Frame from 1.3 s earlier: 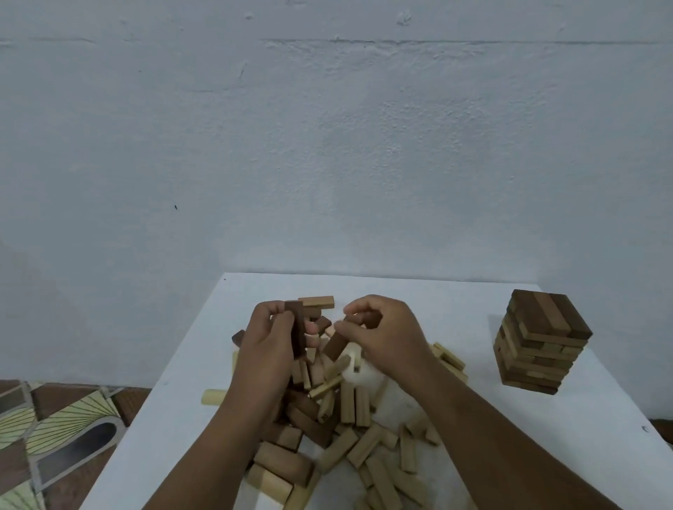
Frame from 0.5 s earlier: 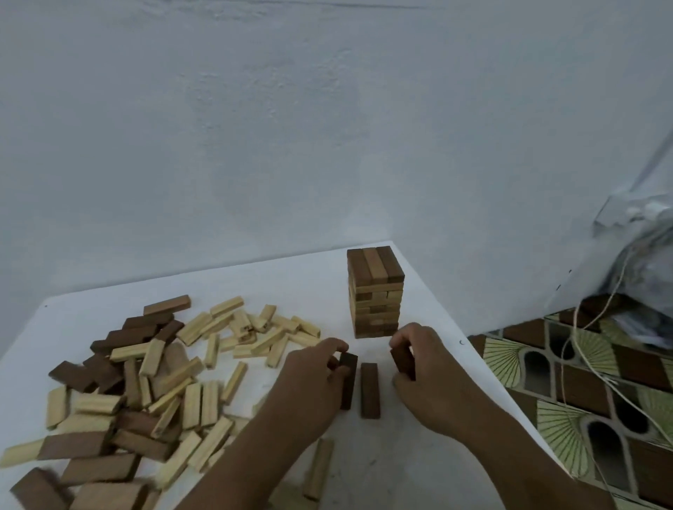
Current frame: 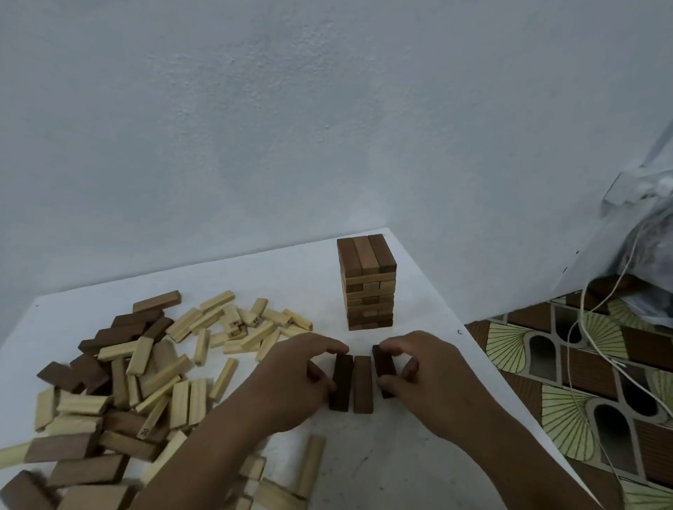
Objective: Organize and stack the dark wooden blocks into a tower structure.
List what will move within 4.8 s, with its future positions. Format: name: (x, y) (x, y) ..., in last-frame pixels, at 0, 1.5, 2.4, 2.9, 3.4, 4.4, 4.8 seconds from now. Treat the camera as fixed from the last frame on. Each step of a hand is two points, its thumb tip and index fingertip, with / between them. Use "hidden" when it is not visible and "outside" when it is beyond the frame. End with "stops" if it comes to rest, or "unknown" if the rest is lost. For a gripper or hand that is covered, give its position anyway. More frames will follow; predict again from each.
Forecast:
dark brown wooden block: (342, 382) (354, 397) (370, 366) (368, 245) (366, 257) stops
medium brown wooden block: (363, 384) (362, 380) (370, 346) (365, 231) (363, 244) stops
dark brown wooden block: (385, 369) (369, 364) (370, 328) (363, 220) (360, 235) stops
left hand: (327, 379)/(350, 346) (338, 400)/(350, 379) (354, 379)/(334, 335) (353, 258)/(316, 215) (354, 267)/(324, 210) (340, 244)/(335, 230) (249, 265)/(268, 261)
right hand: (375, 375)/(376, 338) (360, 420)/(363, 370) (387, 384)/(403, 333) (394, 254)/(403, 211) (387, 265)/(395, 222) (391, 257)/(388, 226) (313, 256)/(300, 234)

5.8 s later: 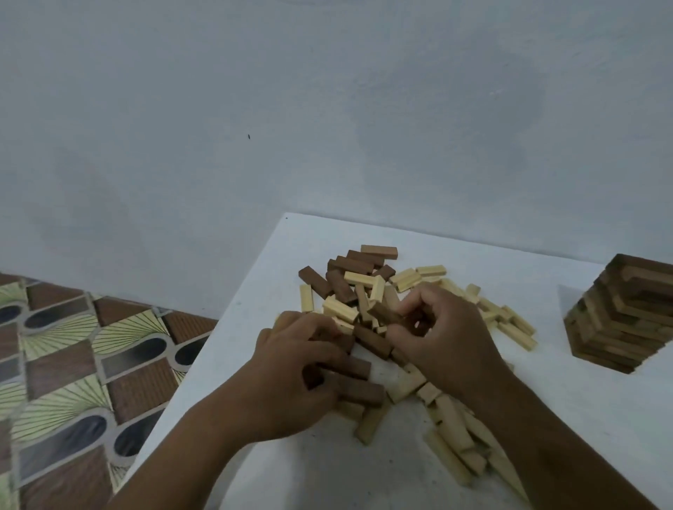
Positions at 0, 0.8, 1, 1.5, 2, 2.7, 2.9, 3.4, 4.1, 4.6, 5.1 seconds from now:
medium brown wooden block: (345, 365) (305, 315) (365, 318) (599, 395) (594, 423) (608, 424) (607, 424) outside (672, 260) (660, 265) (658, 265)
medium brown wooden block: (355, 390) (366, 354) (462, 343) (634, 433) (622, 435) (620, 434) (621, 434) outside outside outside outside
medium brown wooden block: (387, 314) (493, 354) (524, 365) (592, 401) (648, 430) (652, 446) (653, 446) outside outside outside outside
left hand: (348, 389)/(363, 364) (296, 322)/(303, 310) (353, 331)/(357, 319) (595, 404)/(605, 372) (581, 407)/(601, 399) (628, 474)/(636, 387) (620, 478)/(639, 394) outside outside outside outside
right hand: (390, 331)/(398, 322) (377, 369)/(376, 342) (467, 369)/(480, 349) (629, 442)/(654, 435) (660, 445)/(638, 422) (625, 467)/(630, 410) (628, 468)/(638, 417) outside outside outside outside

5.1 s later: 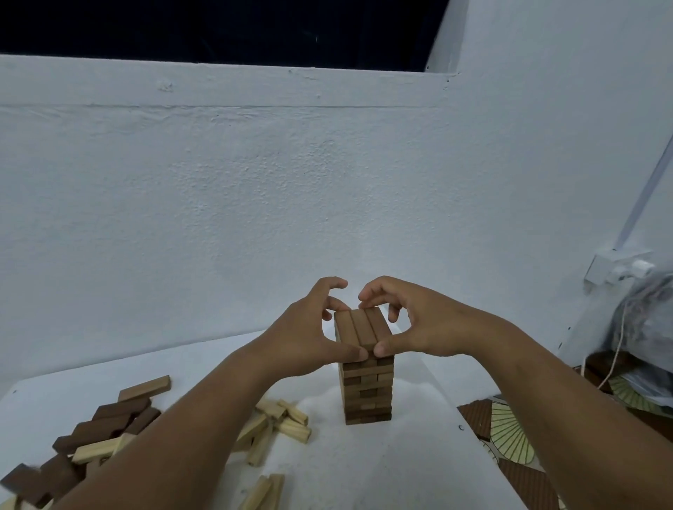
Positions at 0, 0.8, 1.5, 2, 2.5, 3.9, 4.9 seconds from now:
dark reddish-brown wooden block: outside outside outside outside hidden (316, 506) outside
dark reddish-brown wooden block: hidden hidden hidden hidden outside (379, 462) (377, 492)
left hand: (368, 355)/(350, 282) (121, 447)/(123, 424) outside outside outside outside/(328, 489) outside/(348, 489)
right hand: (373, 352)/(361, 298) (153, 464)/(146, 440) outside outside outside (362, 477)/(364, 447) outside/(355, 484)

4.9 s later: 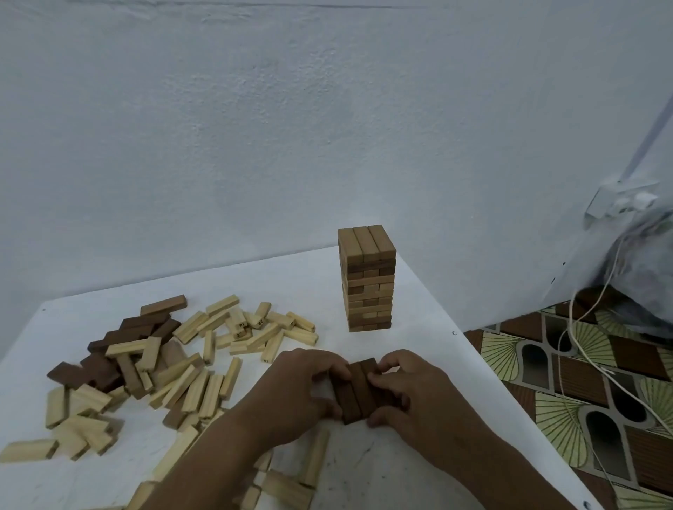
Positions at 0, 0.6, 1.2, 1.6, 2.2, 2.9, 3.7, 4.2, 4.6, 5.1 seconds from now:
dark reddish-brown wooden block: (346, 397) (347, 399) (355, 405) (356, 403) (367, 354) (367, 228) (367, 242) stops
dark reddish-brown wooden block: (362, 390) (360, 391) (361, 388) (360, 386) (367, 333) (364, 217) (363, 232) stops
dark reddish-brown wooden block: (377, 382) (375, 382) (364, 370) (364, 369) (369, 316) (363, 209) (361, 224) stops
left hand: (341, 407)/(353, 375) (342, 416)/(348, 394) (337, 412)/(341, 398) (339, 412)/(336, 396) (346, 366)/(337, 318) (354, 240)/(323, 200) (354, 251)/(327, 209) (278, 260)/(261, 216) (134, 369)/(143, 361) (123, 406)/(124, 393)
right hand: (362, 412)/(358, 373) (340, 434)/(354, 381) (361, 426)/(367, 374) (361, 417)/(372, 363) (377, 369)/(392, 311) (385, 238)/(389, 192) (385, 252)/(382, 203) (323, 231)/(315, 190) (221, 354)/(203, 342) (160, 391)/(159, 368)

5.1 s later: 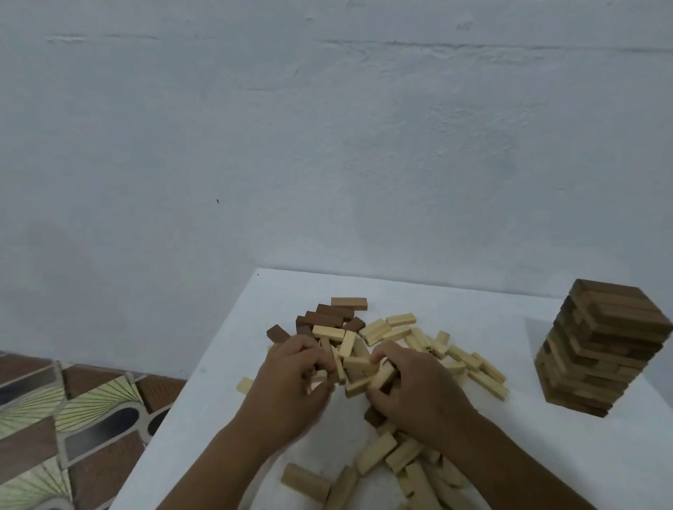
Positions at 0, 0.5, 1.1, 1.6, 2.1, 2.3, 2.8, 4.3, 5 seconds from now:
medium brown wooden block: hidden (317, 370) (307, 353) (298, 339) (305, 344) (322, 343) (453, 389) (565, 458) (660, 307)
medium brown wooden block: (360, 360) (360, 360) (360, 360) (360, 360) (351, 367) (395, 380) (535, 425) (584, 467) outside
medium brown wooden block: (375, 414) (385, 392) hidden hidden hidden hidden hidden (602, 471) outside
left hand: (331, 386)/(339, 375) (335, 378)/(339, 359) (323, 331)/(335, 341) (270, 325)/(300, 325) (284, 329)/(311, 332) (316, 329)/(339, 330) (447, 374)/(459, 369) (581, 501)/(585, 416) outside
right hand: (367, 387)/(369, 365) (369, 406)/(372, 351) (384, 322)/(379, 337) (360, 345)/(372, 359) (361, 367)/(377, 349) (383, 341)/(410, 343) (527, 416)/(532, 426) (599, 509)/(587, 435) outside

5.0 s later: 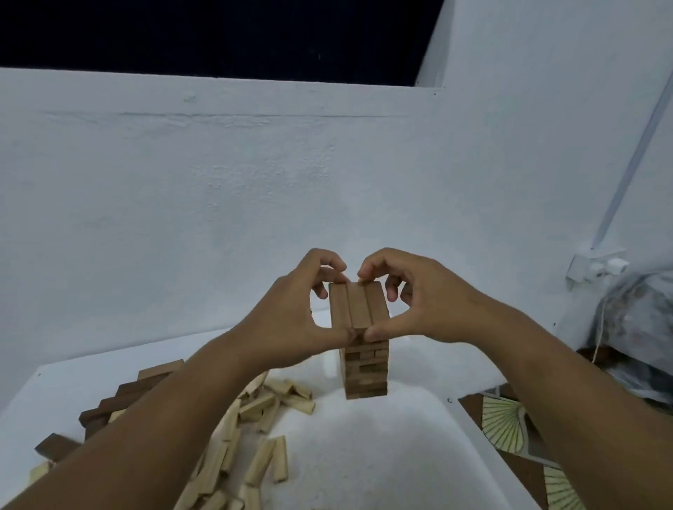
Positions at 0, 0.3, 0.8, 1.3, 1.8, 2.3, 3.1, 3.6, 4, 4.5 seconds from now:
medium brown wooden block: (340, 307) (343, 291) (346, 298) (346, 297) (348, 296) (346, 298) (346, 298) hidden hidden hidden
medium brown wooden block: (359, 306) (360, 287) (361, 294) (362, 295) (363, 295) (361, 296) (361, 296) hidden hidden hidden
medium brown wooden block: (377, 304) (375, 284) (376, 292) (377, 294) (378, 293) (377, 293) (377, 293) hidden hidden hidden
dark reddish-brown wooden block: (97, 441) (97, 441) (97, 441) (97, 441) (97, 441) (97, 441) (88, 441) (81, 441) outside outside
tan wooden block: (148, 446) (148, 446) (148, 446) (148, 446) (148, 446) (148, 446) (148, 446) (141, 423) (134, 386) hidden
left hand: (358, 333)/(345, 269) (360, 306)/(348, 252) (366, 311)/(351, 256) (311, 276)/(322, 271) (331, 292)/(347, 294) (313, 282)/(315, 271) (93, 459)/(99, 447) (67, 453)/(64, 438) outside outside
right hand: (369, 337)/(361, 281) (366, 309)/(357, 260) (369, 312)/(354, 267) (413, 264)/(384, 267) (400, 280)/(365, 287) (400, 272)/(385, 260) (154, 433)/(149, 416) (120, 432)/(136, 408) (128, 382)/(102, 373) (43, 451)/(53, 436)

